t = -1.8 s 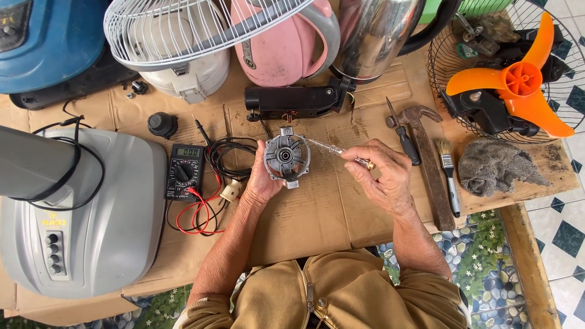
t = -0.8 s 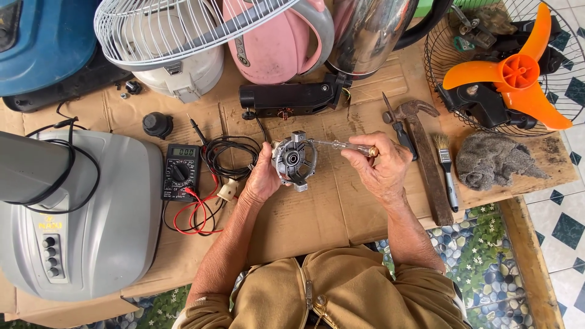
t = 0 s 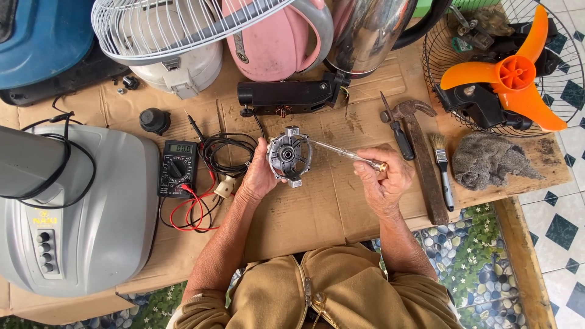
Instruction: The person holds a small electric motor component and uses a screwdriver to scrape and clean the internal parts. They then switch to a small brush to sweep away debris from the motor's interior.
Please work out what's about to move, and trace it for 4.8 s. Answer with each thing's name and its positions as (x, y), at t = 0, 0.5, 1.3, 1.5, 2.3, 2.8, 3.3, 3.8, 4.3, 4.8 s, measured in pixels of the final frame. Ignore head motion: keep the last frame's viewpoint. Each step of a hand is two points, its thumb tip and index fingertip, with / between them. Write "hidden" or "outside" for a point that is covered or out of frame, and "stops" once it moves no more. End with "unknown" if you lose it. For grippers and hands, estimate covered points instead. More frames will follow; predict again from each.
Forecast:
clear-handled tester screwdriver: (348, 154) (326, 166) (310, 158) (310, 152) (308, 146) (303, 154) (296, 154) (304, 159) (324, 160) (321, 152)
right hand: (355, 159)/(360, 155) (332, 172)/(333, 166) (318, 164)/(316, 157) (312, 157)/(314, 149) (313, 154)/(314, 143) (296, 160)/(295, 149) (286, 158)/(287, 150) (293, 163)/(290, 157) (312, 166)/(306, 161) (309, 156)/(304, 152)

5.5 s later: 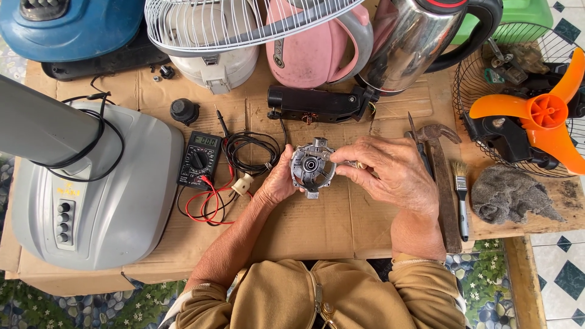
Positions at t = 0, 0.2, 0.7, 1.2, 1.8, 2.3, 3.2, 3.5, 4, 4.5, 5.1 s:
round metal motor housing: (314, 167) (314, 169) (313, 167) (313, 164) (313, 161) (312, 159) (312, 158) (318, 161) (311, 161) (310, 161) (303, 157)
clear-handled tester screwdriver: (346, 163) (342, 162) (331, 164) (339, 160) (326, 155) (319, 144) (316, 165) (320, 157) (316, 162) (320, 163) (317, 158)
left hand: (290, 144)/(315, 155) (291, 145)/(314, 156) (290, 144)/(316, 156) (290, 142)/(315, 155) (285, 138)/(318, 151) (284, 143)/(316, 149) (284, 139)/(316, 145) (289, 140)/(320, 148) (275, 141)/(304, 135) (289, 156)/(306, 138) (284, 156)/(302, 139)
right hand: (335, 165)/(330, 159) (331, 163)/(326, 158) (319, 170)/(323, 159) (325, 167)/(323, 156) (314, 161)/(313, 148) (313, 153)/(327, 140) (313, 169)/(310, 161) (317, 166)/(332, 151) (319, 167)/(313, 157) (316, 167)/(308, 160) (319, 164)/(316, 153)

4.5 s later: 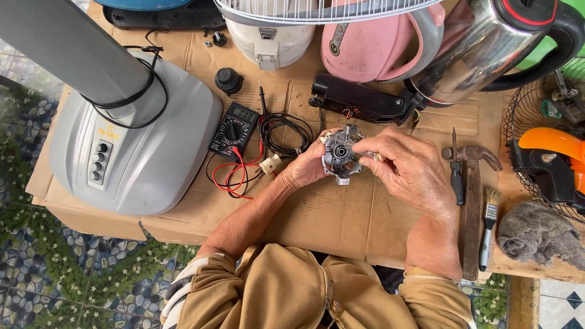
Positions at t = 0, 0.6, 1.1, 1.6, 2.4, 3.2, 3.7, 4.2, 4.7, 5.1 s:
clear-handled tester screwdriver: (364, 153) (362, 147) (355, 157) (350, 162) (363, 143) (346, 162) (344, 164) (342, 166) stops
left hand: (324, 143)/(342, 129) (318, 143)/(338, 130) (316, 141)/(334, 129) (316, 141)/(331, 129) (314, 139)/(334, 129) (314, 143)/(331, 135) (317, 141)/(333, 130) (315, 141)/(332, 136) stops
right hand: (359, 155)/(353, 147) (362, 153)/(362, 141) (362, 162)/(360, 152) (352, 165)/(350, 156) (380, 144)/(376, 141) (349, 156)/(343, 157) (350, 153)/(343, 156) (337, 151)/(340, 146) (344, 170)/(344, 167) (341, 169)/(340, 168)

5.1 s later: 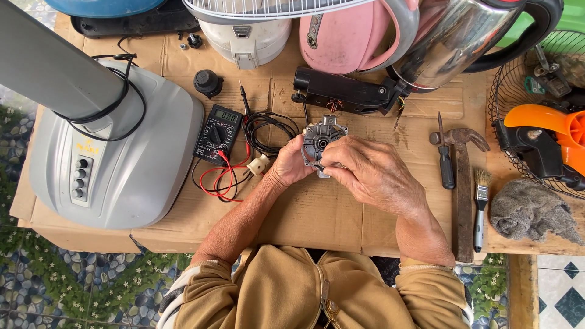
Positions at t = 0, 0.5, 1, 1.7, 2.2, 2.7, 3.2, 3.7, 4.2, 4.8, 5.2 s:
clear-handled tester screwdriver: (322, 164) (325, 161) (328, 158) (336, 160) (342, 162) hidden hidden hidden (337, 162) (337, 158) (343, 151)
left hand: (304, 136)/(320, 132) (303, 129)/(325, 128) (297, 130)/(322, 130) (297, 138)/(316, 126) (300, 147)/(325, 122) (301, 146)/(325, 123) (298, 143)/(322, 120) (293, 147)/(328, 119) (294, 148)/(327, 118) (296, 148)/(326, 119) (298, 142)/(321, 118)
right hand: (324, 166)/(323, 164) (316, 172)/(317, 171) (333, 168)/(333, 165) (322, 162)/(330, 161) (334, 171)/(337, 164) (330, 161)/(332, 157) (323, 162)/(325, 161) (323, 166)/(327, 164) (327, 169)/(329, 166) (328, 165)/(331, 160) (336, 157)/(340, 152)

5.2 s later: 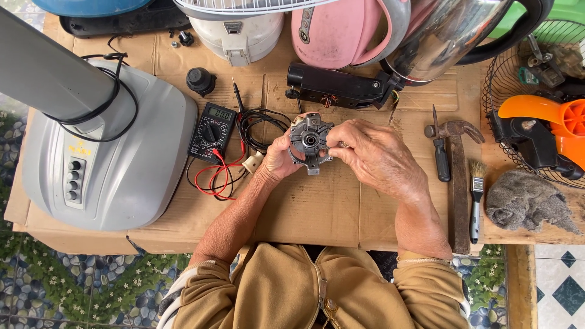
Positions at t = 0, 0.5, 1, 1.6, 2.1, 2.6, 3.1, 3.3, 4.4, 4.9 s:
clear-handled tester screwdriver: (336, 146) (333, 147) (330, 146) (329, 147) (347, 151) (337, 148) (328, 148) (331, 149) (383, 165) (383, 164)
left hand: (292, 138)/(315, 113) (291, 137)/(312, 113) (288, 133)/(306, 112) (290, 136)/(313, 110) (291, 140)/(315, 110) (290, 138)/(312, 112) (293, 134)/(308, 114) (292, 134)/(307, 114) (299, 138)/(313, 123) (292, 134)/(313, 127)
right hand: (330, 152)/(333, 147) (328, 151)/(331, 147) (323, 151)/(326, 145) (322, 155)/(325, 149) (338, 159)/(337, 151) (327, 157)/(329, 148) (321, 158)/(323, 146) (324, 157)/(326, 145) (392, 173)/(396, 175) (434, 171)/(442, 166)

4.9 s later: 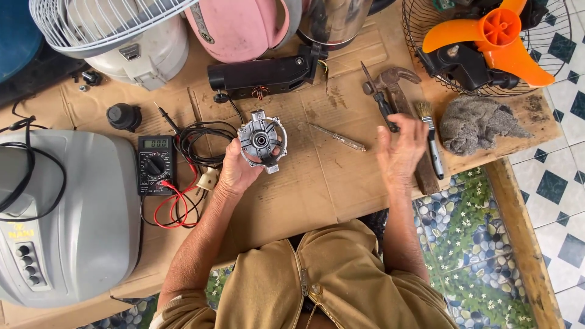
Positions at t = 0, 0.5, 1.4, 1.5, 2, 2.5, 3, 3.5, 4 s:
small paintbrush: (431, 137) (431, 137) (435, 131) (394, 134) (281, 133) (287, 152) (277, 141) (272, 167) (273, 155)
left hand: (236, 140)/(255, 125) (236, 140)/(257, 124) (235, 147)/(265, 131) (236, 145)/(261, 130) (241, 143)/(251, 126) stops
right hand: (386, 126)/(390, 119) (432, 144)/(445, 136) (441, 149)/(438, 146) (405, 148)/(405, 141) (308, 143)/(294, 135) (320, 166)/(297, 153) (303, 155)/(286, 143) (295, 178)/(278, 169) (300, 167)/(282, 156)

